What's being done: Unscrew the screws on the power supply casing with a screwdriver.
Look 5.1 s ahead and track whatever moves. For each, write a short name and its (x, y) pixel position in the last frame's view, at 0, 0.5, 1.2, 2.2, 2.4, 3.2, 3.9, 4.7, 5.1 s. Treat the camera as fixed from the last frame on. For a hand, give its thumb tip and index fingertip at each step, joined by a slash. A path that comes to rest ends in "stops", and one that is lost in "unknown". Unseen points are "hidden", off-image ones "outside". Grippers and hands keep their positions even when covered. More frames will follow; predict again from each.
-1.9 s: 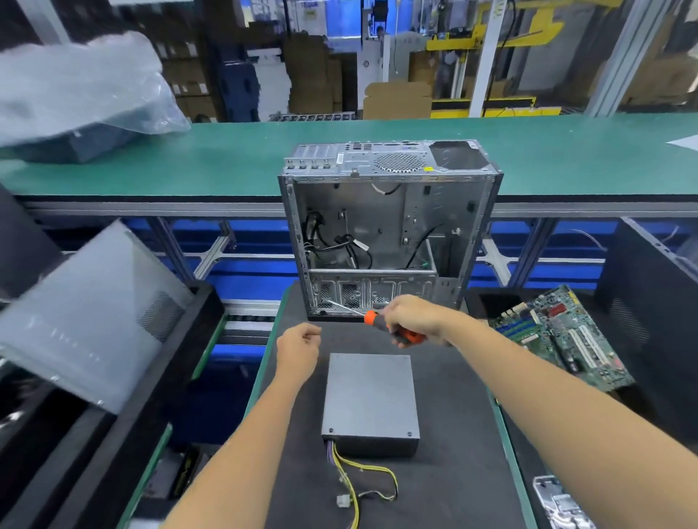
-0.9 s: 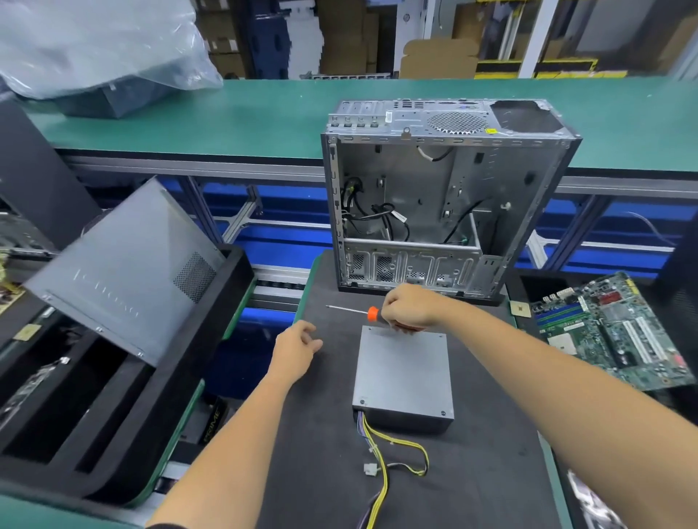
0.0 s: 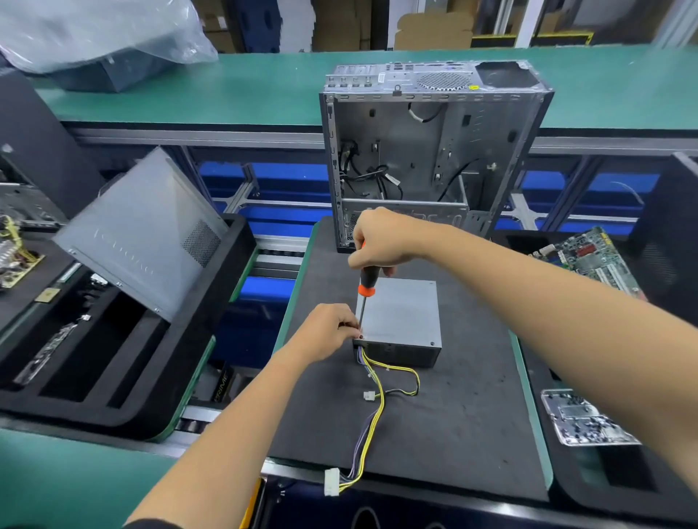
right hand: (357, 259)/(370, 260) (359, 261)/(372, 264) (357, 266)/(374, 266) (353, 255)/(383, 266) (346, 273)/(377, 273) (346, 291)/(349, 281) (366, 286)/(356, 289) (352, 268)/(365, 265) (365, 280)/(351, 270)

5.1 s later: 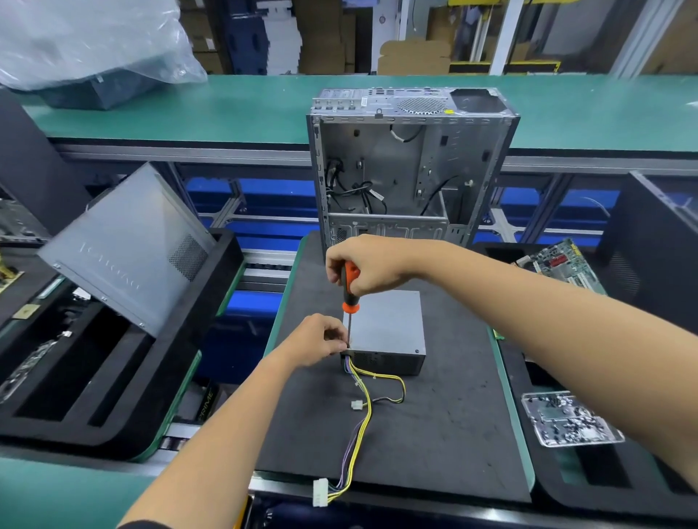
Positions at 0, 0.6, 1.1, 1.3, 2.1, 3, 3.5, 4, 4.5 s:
right hand: (351, 288)/(338, 279) (326, 279)/(350, 272) (322, 273)/(356, 270) (350, 289)/(336, 279) (339, 287)/(340, 275) (338, 280)/(350, 274) (329, 271)/(350, 271) (340, 285)/(345, 274) (329, 278)/(331, 268)

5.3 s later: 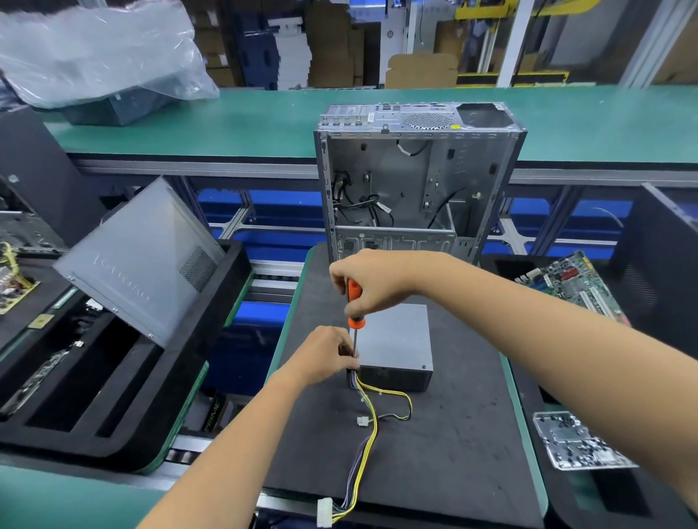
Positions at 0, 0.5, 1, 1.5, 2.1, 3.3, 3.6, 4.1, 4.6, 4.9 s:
orange and black screwdriver: (357, 322) (358, 319) (361, 319) (361, 319) (362, 320) (365, 321) (366, 321) (365, 300) (368, 292) (372, 294)
small casing screw: (356, 362) (357, 361) (360, 358) (360, 358) (361, 359) (359, 357) (360, 356) (322, 317) hidden hidden
left hand: (361, 364)/(356, 361) (361, 365)/(353, 363) (358, 364)/(351, 360) (356, 368)/(348, 363) (358, 368)/(346, 362) (357, 365)/(356, 362) (358, 364)/(354, 362) (314, 325)/(313, 323) (318, 335)/(316, 336) (317, 334)/(317, 335)
right hand: (346, 308)/(346, 291) (336, 299)/(355, 287) (344, 307)/(349, 286) (339, 297)/(354, 286) (340, 286)/(358, 283) (347, 292)/(363, 289) (351, 297)/(367, 292) (382, 300)/(389, 297) (376, 292)/(395, 292) (379, 293)/(399, 293)

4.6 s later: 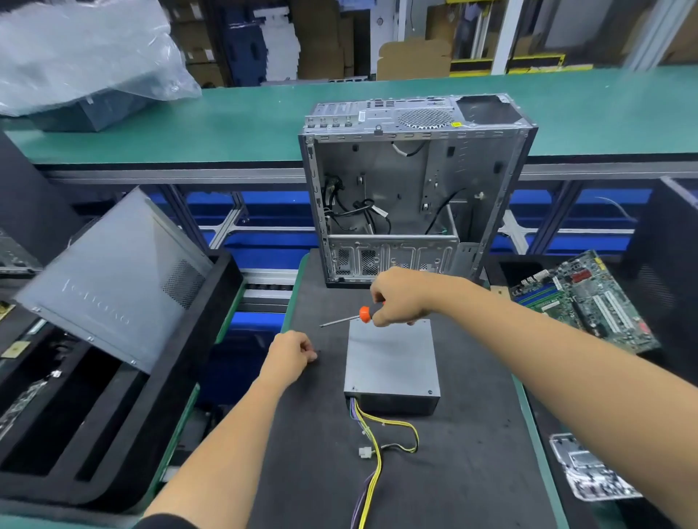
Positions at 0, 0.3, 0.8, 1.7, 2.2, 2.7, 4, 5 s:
orange and black screwdriver: (364, 314) (369, 315) (367, 312) (448, 349) (449, 349) (448, 352) (445, 358) (444, 358)
left hand: (313, 356)/(310, 358) (312, 355)/(311, 356) (296, 339)/(303, 336) (428, 386)/(427, 389) (424, 385)/(427, 389) (422, 385)/(426, 388) (422, 391)/(427, 391) (423, 395)/(429, 393)
right hand: (373, 314)/(395, 312) (377, 315)/(399, 313) (368, 310)/(397, 306) (444, 322)/(453, 313) (444, 322)/(455, 316) (442, 323)/(452, 318) (454, 337)/(437, 335) (438, 335)/(431, 324)

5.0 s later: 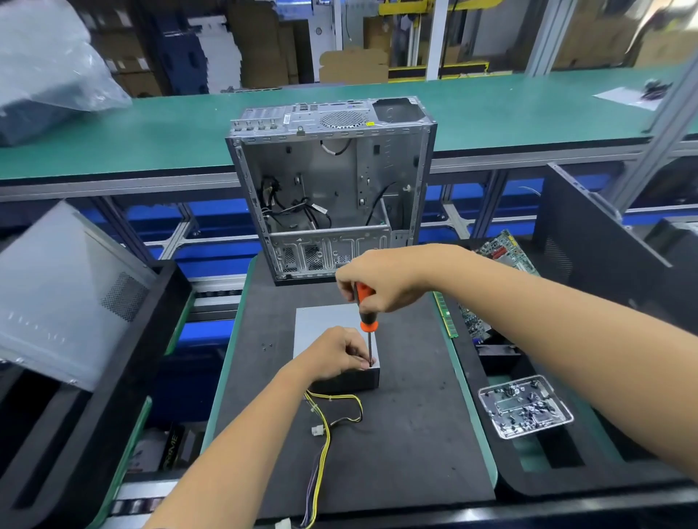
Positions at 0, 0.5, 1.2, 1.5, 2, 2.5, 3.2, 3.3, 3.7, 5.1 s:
right hand: (363, 306)/(357, 297) (360, 309)/(352, 298) (357, 300)/(361, 293) (362, 315)/(360, 309) (379, 305)/(356, 305) (365, 312)/(355, 306) (377, 305)/(365, 301) (384, 309)/(360, 308) (368, 308)/(351, 303) (355, 312)/(365, 296)

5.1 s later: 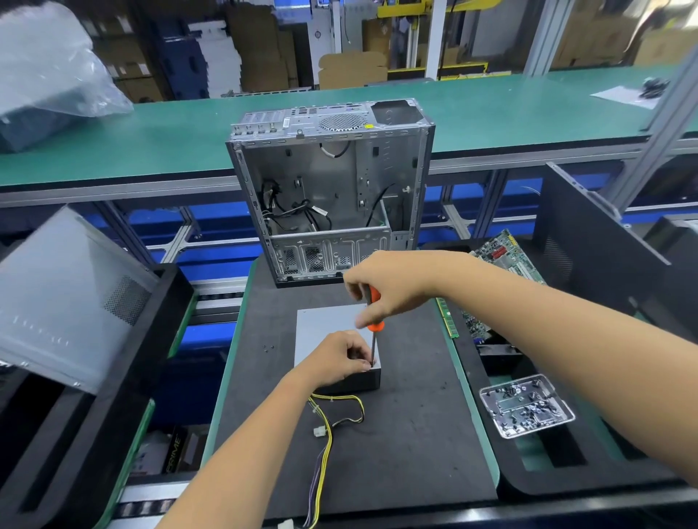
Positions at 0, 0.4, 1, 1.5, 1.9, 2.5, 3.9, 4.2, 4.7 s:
orange and black screwdriver: (375, 325) (370, 326) (375, 324) (378, 325) (377, 324) (379, 326) (346, 308) (332, 292) (323, 291)
small casing screw: (373, 365) (372, 365) (373, 364) (373, 364) (373, 364) (374, 363) (293, 326) (268, 350) hidden
left hand: (367, 366)/(368, 363) (367, 366)/(368, 364) (368, 368)/(368, 363) (370, 368)/(372, 363) (371, 367)/(374, 362) (372, 366)/(376, 362) (292, 336)/(289, 329) (265, 353)/(268, 352) (247, 355)/(257, 354)
right hand: (355, 313)/(364, 297) (369, 309)/(353, 304) (351, 297)/(374, 293) (359, 289)/(373, 289) (360, 289)/(374, 290) (381, 311)/(367, 301) (355, 308)/(373, 305) (344, 299)/(356, 295) (330, 294)/(344, 289)

